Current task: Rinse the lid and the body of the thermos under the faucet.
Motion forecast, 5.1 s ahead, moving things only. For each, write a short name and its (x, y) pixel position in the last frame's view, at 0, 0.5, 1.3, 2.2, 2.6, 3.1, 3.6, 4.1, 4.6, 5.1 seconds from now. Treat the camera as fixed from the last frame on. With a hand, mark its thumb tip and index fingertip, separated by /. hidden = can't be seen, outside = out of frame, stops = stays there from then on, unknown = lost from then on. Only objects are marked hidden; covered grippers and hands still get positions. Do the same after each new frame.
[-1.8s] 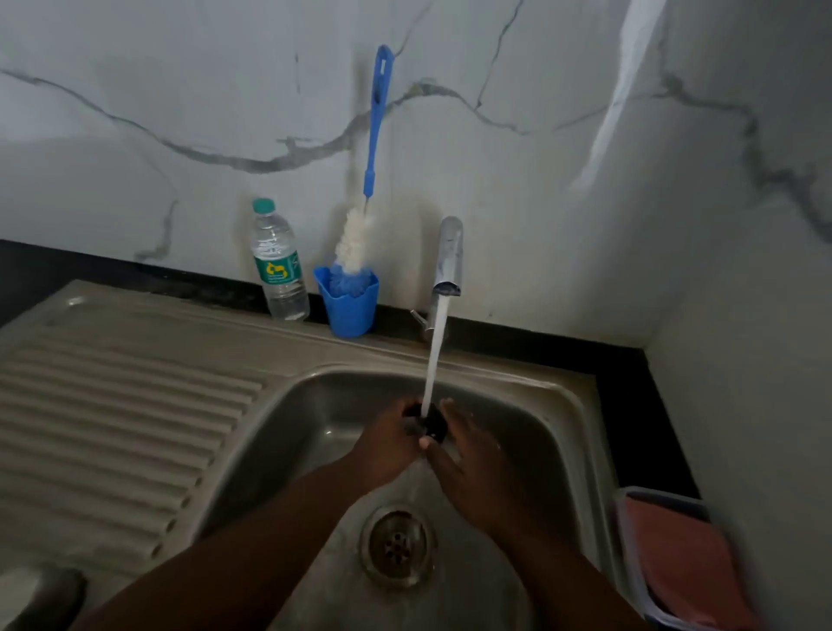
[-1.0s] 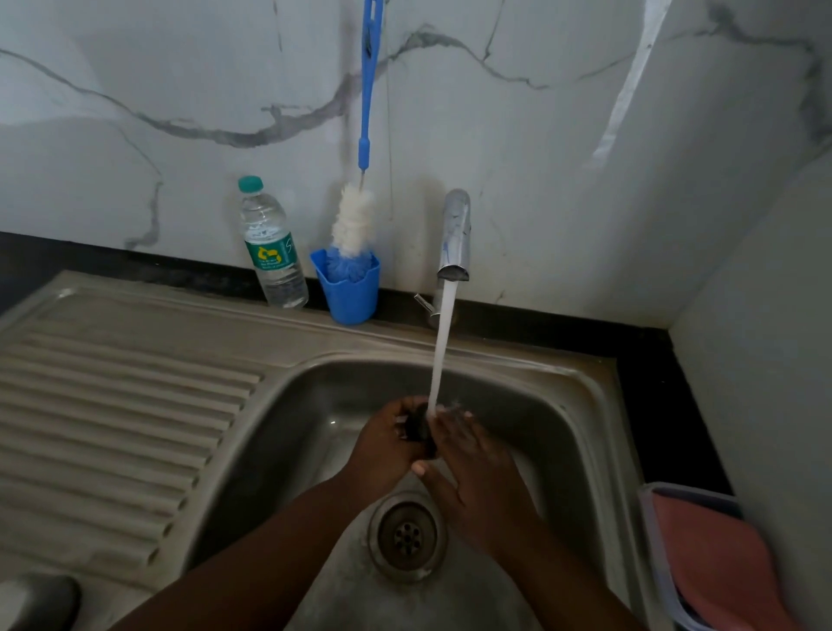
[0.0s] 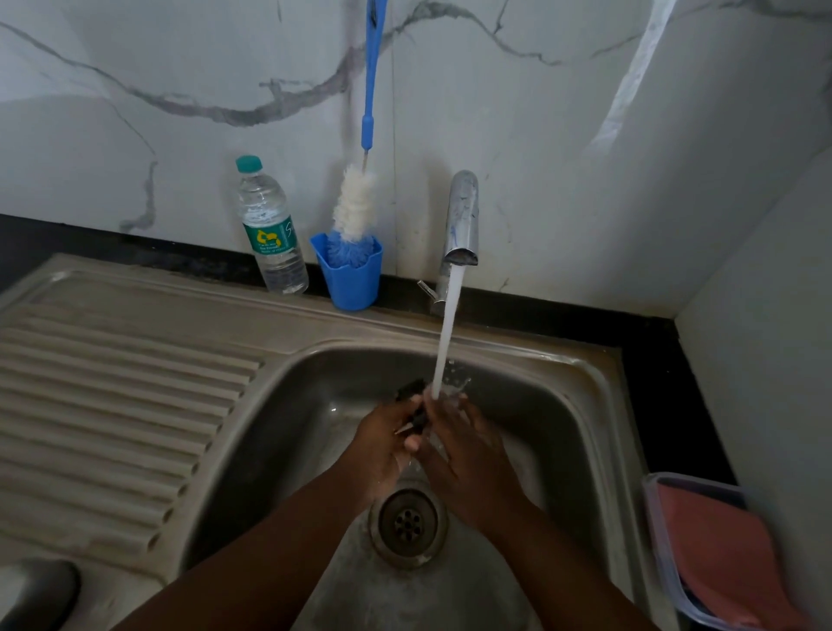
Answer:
black thermos lid: (415, 407) (409, 409) (422, 422) (419, 423) (419, 427) (416, 428) (426, 417) (431, 417) (427, 423) (429, 415)
left hand: (422, 407)/(433, 401) (412, 374)/(437, 395) (421, 389)/(452, 401) (419, 379)/(453, 400) (408, 397)/(443, 417) (420, 387)/(450, 414) (417, 396)/(454, 406) (421, 376)/(456, 399) (420, 379)/(454, 405) (400, 380)/(453, 406)
right hand: (420, 439)/(425, 385) (399, 456)/(418, 391) (406, 439)/(427, 388) (400, 438)/(427, 385) (405, 444)/(428, 394) (398, 455)/(430, 398) (417, 436)/(448, 389) (426, 433)/(454, 393) (417, 442)/(449, 393) (423, 439)/(453, 396)

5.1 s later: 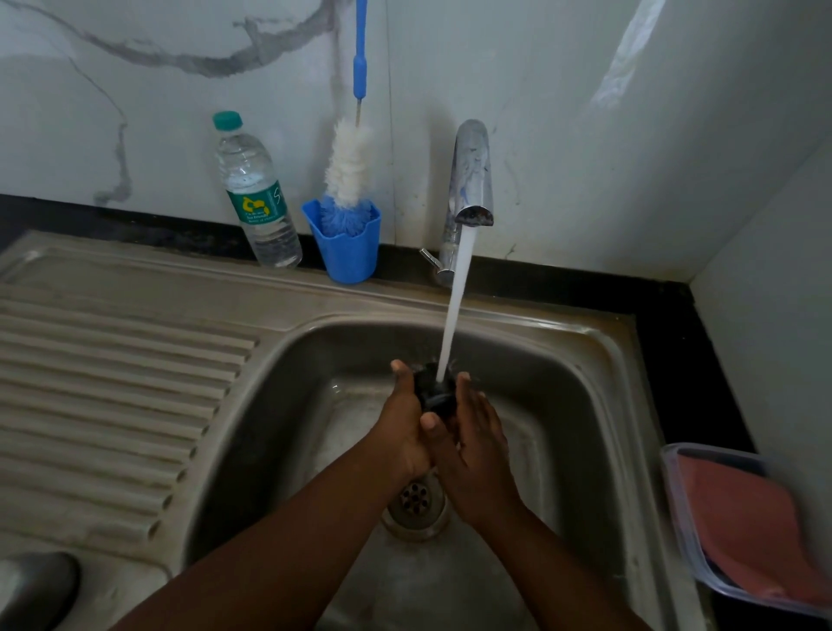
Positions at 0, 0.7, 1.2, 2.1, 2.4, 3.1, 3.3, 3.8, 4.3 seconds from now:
black thermos lid: (435, 390) (423, 399) (422, 396) (427, 388) (433, 394) (433, 394) (420, 393) (432, 413) (455, 385)
left hand: (404, 355)/(460, 380) (419, 374)/(457, 384) (422, 379)/(441, 389) (430, 360)/(454, 374) (431, 368)/(467, 383) (437, 390)/(435, 376) (431, 404)/(420, 369) (434, 431)/(437, 381) (464, 399)/(431, 311)
right hand: (432, 416)/(461, 370) (417, 417)/(437, 358) (423, 422)/(430, 371) (430, 409)/(444, 365) (428, 411)/(438, 364) (454, 419)/(443, 402) (449, 430)/(444, 416) (453, 413)/(456, 391) (429, 397)/(446, 372)

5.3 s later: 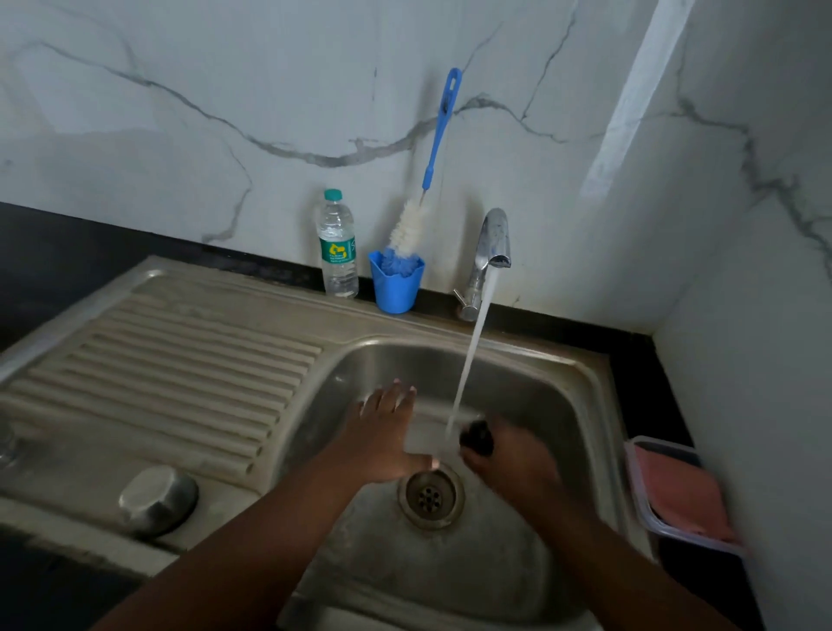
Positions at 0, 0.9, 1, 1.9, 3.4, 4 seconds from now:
black thermos lid: (477, 438) (278, 388) (205, 398) (38, 468) hidden hidden
stainless steel thermos body: hidden outside outside outside (475, 421) (471, 386)
left hand: (438, 460)/(413, 383) (274, 439)/(270, 380) (207, 435)/(206, 392) outside (478, 426)/(485, 413) (478, 401)/(474, 343)
right hand: (456, 443)/(474, 418) (246, 413)/(285, 384) (172, 425)/(211, 395) outside/(69, 408) (453, 417)/(475, 390) (445, 371)/(476, 337)

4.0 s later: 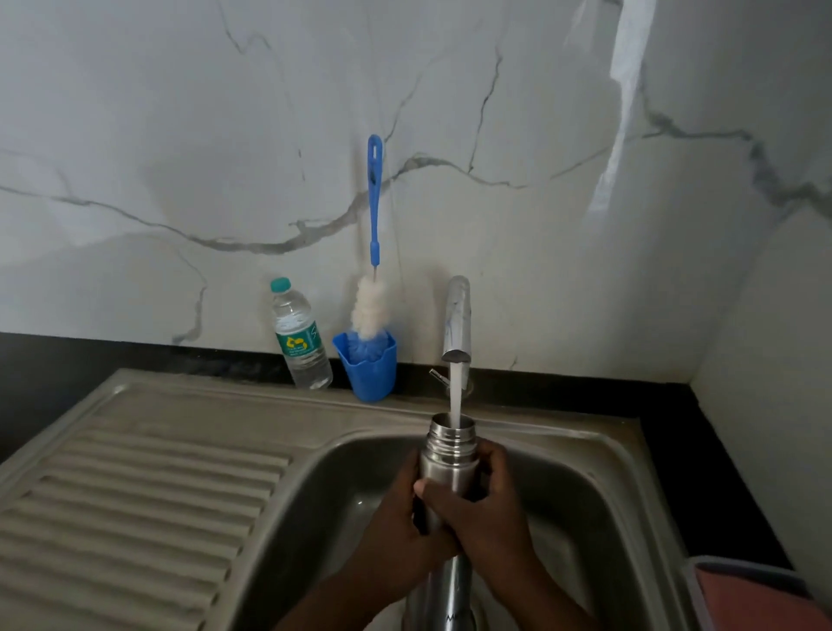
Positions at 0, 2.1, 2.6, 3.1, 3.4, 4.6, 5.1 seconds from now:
stainless steel thermos body: (446, 527) (439, 539) (417, 532) (415, 539) (421, 545) (422, 573) (433, 561)
right hand: (417, 496)/(453, 441) (438, 442)/(443, 454) (460, 430)/(428, 456) (477, 437)/(433, 460) (486, 426)/(432, 456) (470, 445)/(427, 471) (441, 481)/(451, 459)

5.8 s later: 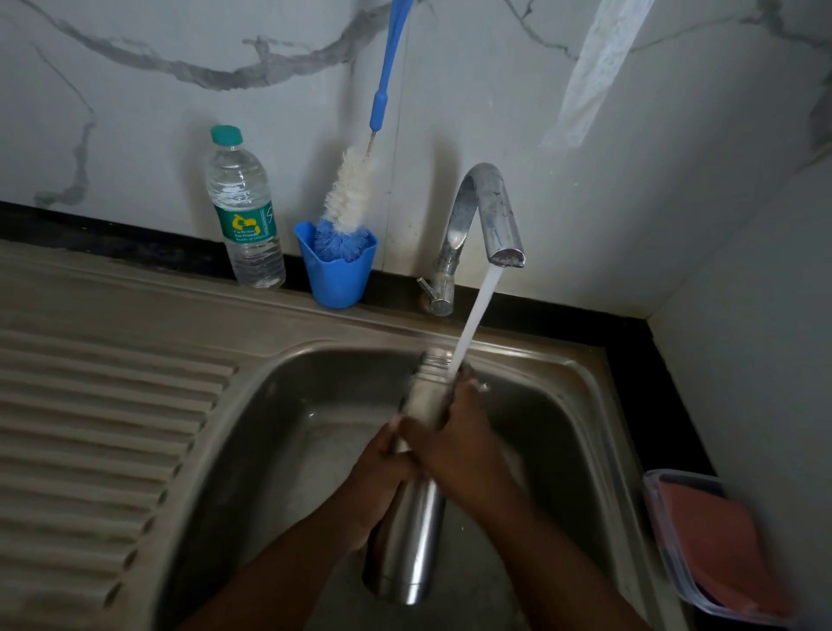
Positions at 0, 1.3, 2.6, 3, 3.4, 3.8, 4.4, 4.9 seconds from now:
stainless steel thermos body: (416, 479) (411, 484) (422, 414) (417, 412) (407, 422) (423, 433) (415, 418) (431, 460)
left hand: (439, 453)/(440, 433) (431, 437)/(432, 423) (413, 389)/(443, 381) (416, 372)/(425, 384) (383, 368)/(412, 391) (409, 367)/(432, 371) (435, 375)/(420, 383) (428, 398)/(442, 406)
right hand: (394, 415)/(421, 371) (416, 426)/(442, 388) (385, 423)/(430, 360) (441, 421)/(443, 393) (420, 524)/(442, 435) (417, 400)/(424, 367) (388, 467)/(440, 380) (409, 381)/(403, 383)

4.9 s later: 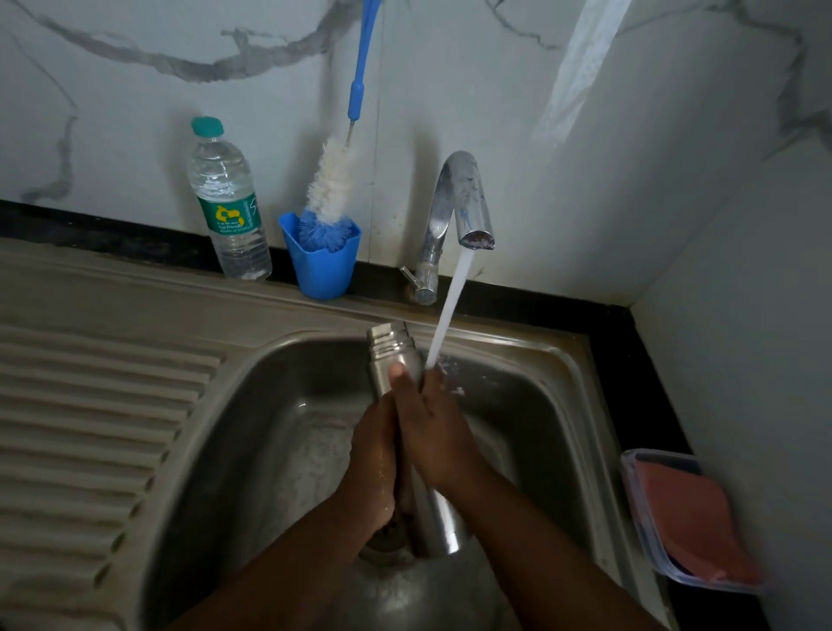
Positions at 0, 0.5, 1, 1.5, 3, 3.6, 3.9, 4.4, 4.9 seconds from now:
stainless steel thermos body: (413, 442) (398, 419) (405, 413) (409, 416) (418, 398) (422, 403) (405, 403) (392, 401) (423, 411)
left hand: (410, 383)/(426, 392) (370, 356)/(397, 371) (409, 356)/(396, 366) (392, 362)/(405, 373) (404, 397)/(413, 385) (399, 406)/(425, 385) (376, 386)/(393, 364) (361, 350)/(355, 369) (393, 383)/(384, 383)
right hand: (389, 365)/(386, 368) (410, 403)/(400, 401) (428, 419)/(404, 429) (418, 428)/(418, 406) (399, 421)/(431, 365) (392, 425)/(418, 365) (411, 475)/(439, 404) (434, 455)/(454, 386) (411, 436)/(425, 368)

